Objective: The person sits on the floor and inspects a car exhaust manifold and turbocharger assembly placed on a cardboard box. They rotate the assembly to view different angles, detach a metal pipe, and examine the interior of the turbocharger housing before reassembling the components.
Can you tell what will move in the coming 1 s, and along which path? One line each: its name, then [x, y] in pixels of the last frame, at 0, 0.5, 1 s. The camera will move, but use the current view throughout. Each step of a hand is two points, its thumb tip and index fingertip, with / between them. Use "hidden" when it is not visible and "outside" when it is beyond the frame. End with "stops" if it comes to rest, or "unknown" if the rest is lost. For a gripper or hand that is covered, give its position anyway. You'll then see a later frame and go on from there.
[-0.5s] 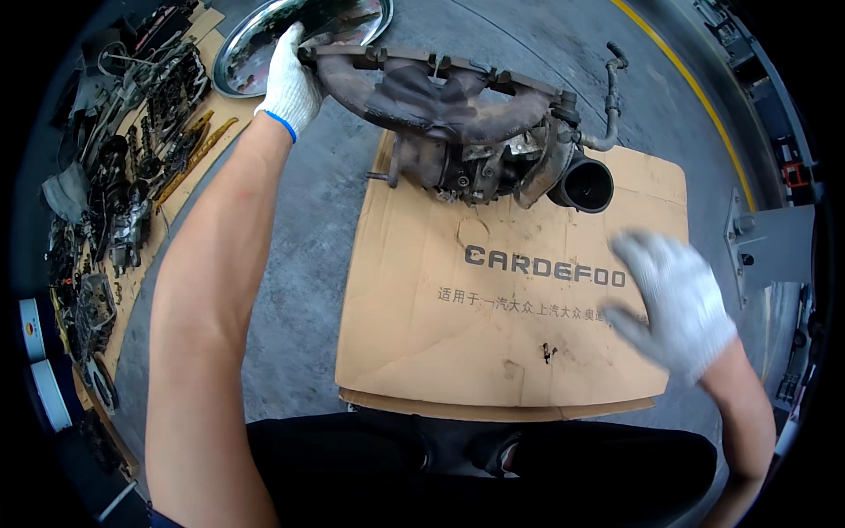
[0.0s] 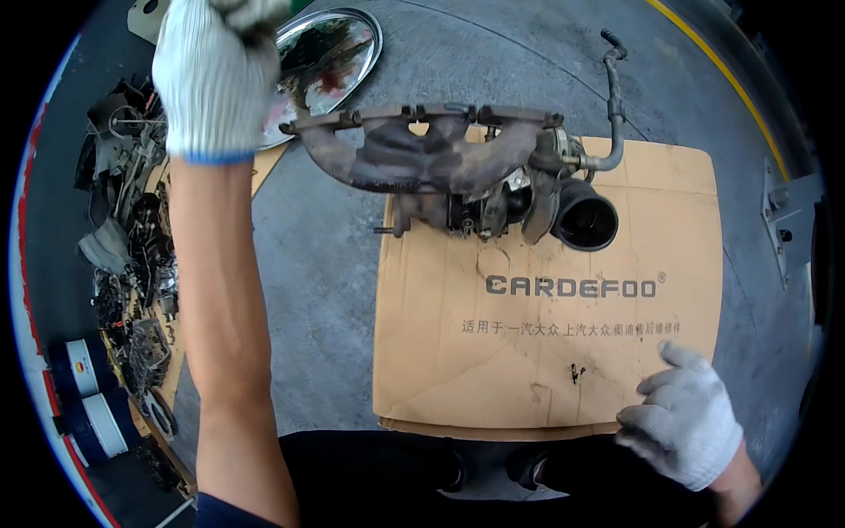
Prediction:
left hand: outside [622, 482]/[619, 430] unknown
right hand: [628, 439]/[632, 419] [572, 502]/[543, 463] unknown

